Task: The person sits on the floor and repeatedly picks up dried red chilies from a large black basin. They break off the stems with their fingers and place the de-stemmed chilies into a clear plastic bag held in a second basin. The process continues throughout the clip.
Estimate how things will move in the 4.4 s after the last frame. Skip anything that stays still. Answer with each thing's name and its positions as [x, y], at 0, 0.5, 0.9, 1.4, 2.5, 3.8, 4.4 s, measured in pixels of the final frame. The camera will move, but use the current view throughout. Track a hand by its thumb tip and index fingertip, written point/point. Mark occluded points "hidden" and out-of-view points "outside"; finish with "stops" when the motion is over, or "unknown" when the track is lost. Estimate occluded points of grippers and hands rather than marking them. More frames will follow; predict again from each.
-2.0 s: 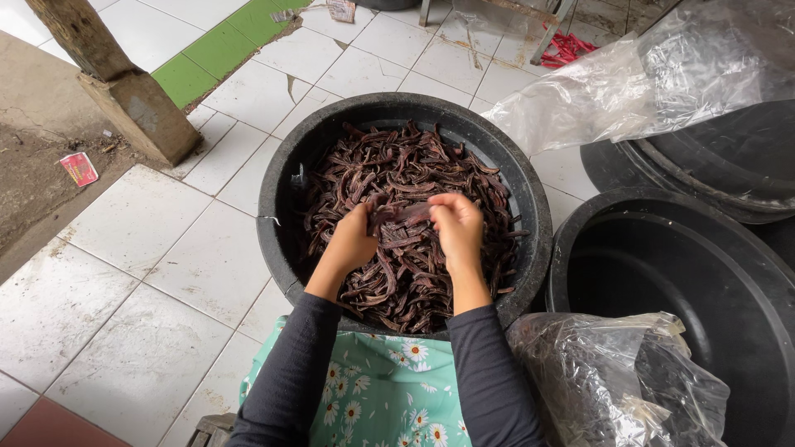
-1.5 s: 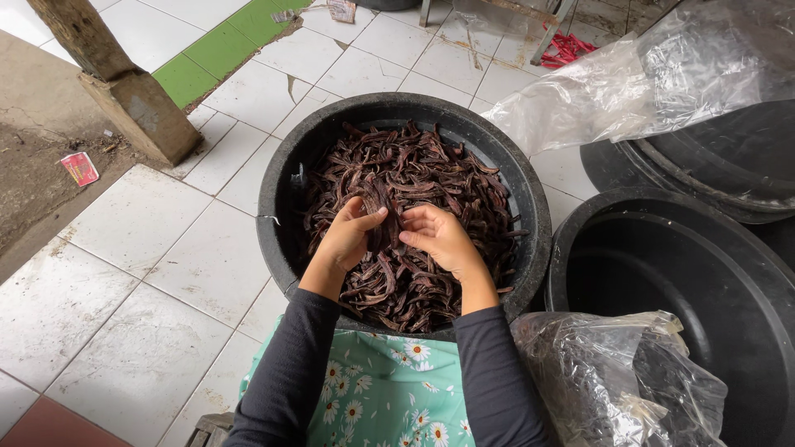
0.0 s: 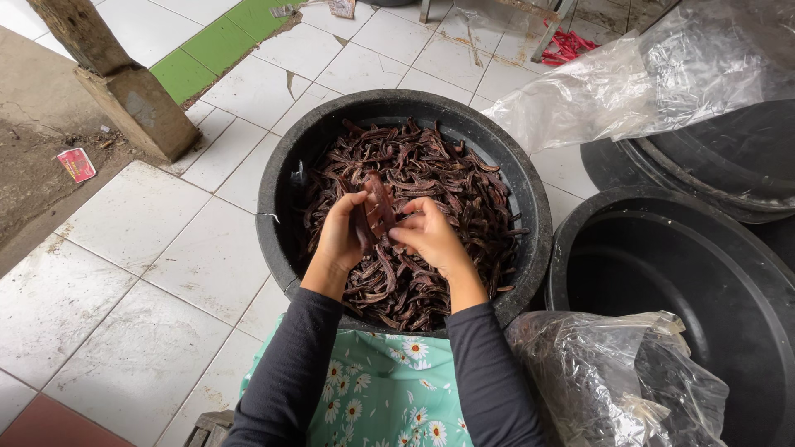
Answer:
bunch of dried dark red strips: [375, 217] [353, 221] [382, 225] [392, 235] [391, 222] [364, 212] [372, 222]
left hand: [360, 193]/[375, 188] [347, 193]/[354, 200] [366, 193]/[378, 198] [400, 234]/[407, 233] [391, 210]/[400, 213] [362, 197]/[364, 186] [361, 197]/[369, 194]
right hand: [394, 232]/[404, 213] [450, 194]/[461, 173] [385, 249]/[393, 226] [450, 197]/[447, 193] [404, 215]/[411, 197] [424, 197]/[453, 160] [453, 200]/[450, 193]

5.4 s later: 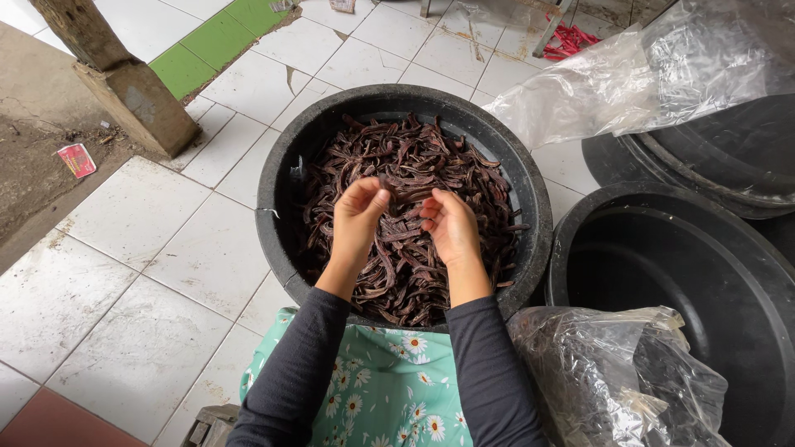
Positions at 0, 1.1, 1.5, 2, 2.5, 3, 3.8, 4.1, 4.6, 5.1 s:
clear plastic bag of dried strips: [614, 375] [614, 375] [590, 380] [591, 380] [591, 384] [588, 376] [587, 372] stops
left hand: [384, 190]/[383, 186] [400, 233]/[394, 206] [450, 238]/[442, 213] [404, 196]/[412, 191] [397, 194]/[404, 189] [397, 194]/[405, 188] [399, 192]/[405, 186] [404, 192]/[409, 190] stops
right hand: [437, 192]/[436, 198] [662, 336]/[669, 319] [552, 385]/[573, 330] [530, 362]/[556, 308] [522, 356]/[553, 309] [527, 342]/[549, 309] [534, 340]/[550, 310] [520, 344]/[536, 315] [528, 340]/[542, 313] [532, 340]/[542, 314]

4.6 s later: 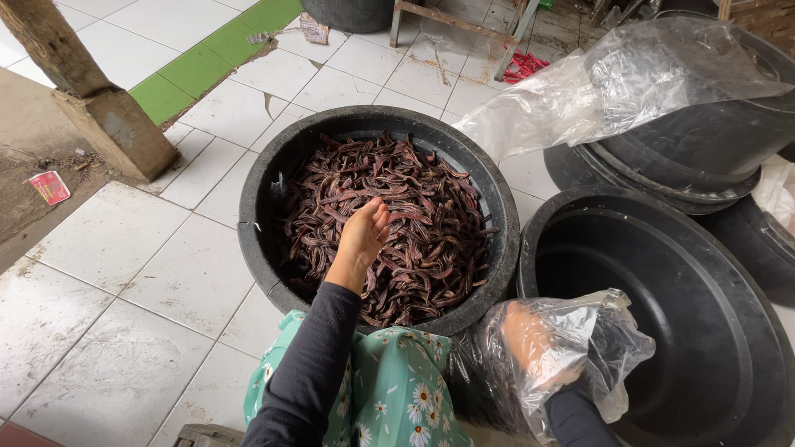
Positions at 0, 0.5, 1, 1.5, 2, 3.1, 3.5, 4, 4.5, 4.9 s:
bunch of dried dark red strips: hidden hidden hidden hidden [517, 331] [428, 193] [360, 202] [357, 212] stops
clear plastic bag of dried strips: [554, 363] [552, 361] [554, 364] [555, 364] [552, 367] [564, 347] stops
left hand: [376, 199]/[381, 199] [380, 202]/[384, 200] [375, 203]/[380, 199] [375, 203]/[380, 198] [384, 204]/[387, 203] [380, 234]/[434, 218] [365, 204]/[371, 205] [367, 218]/[366, 216] [365, 213]/[368, 212] [372, 219]/[365, 209]
right hand: [501, 335]/[513, 310] [504, 336]/[513, 312] [508, 335]/[513, 313] [525, 336]/[528, 314] [509, 350]/[518, 330] [432, 205]/[449, 187] [376, 211]/[380, 196] [421, 205]/[423, 195] [377, 225]/[382, 210] [385, 226]/[383, 219]

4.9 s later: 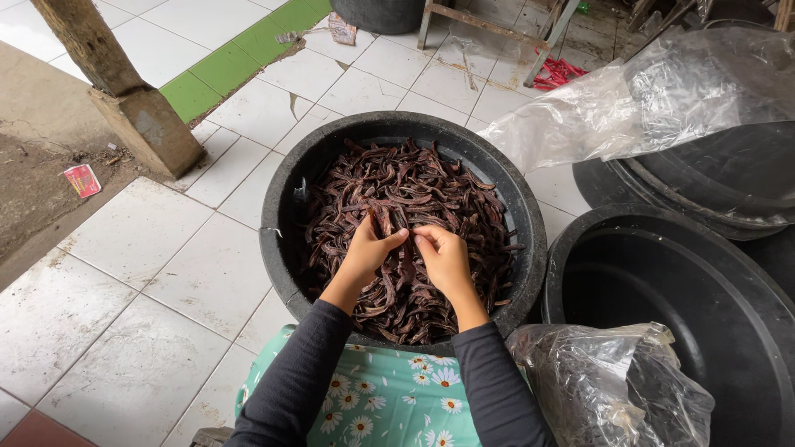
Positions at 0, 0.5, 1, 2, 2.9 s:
left hand: [404, 230]/[398, 220] [405, 234]/[398, 226] [409, 243]/[394, 216] [415, 232]/[409, 218] [377, 201]/[391, 217]
right hand: [418, 238]/[415, 231] [421, 234]/[425, 212] [418, 238]/[415, 224] stops

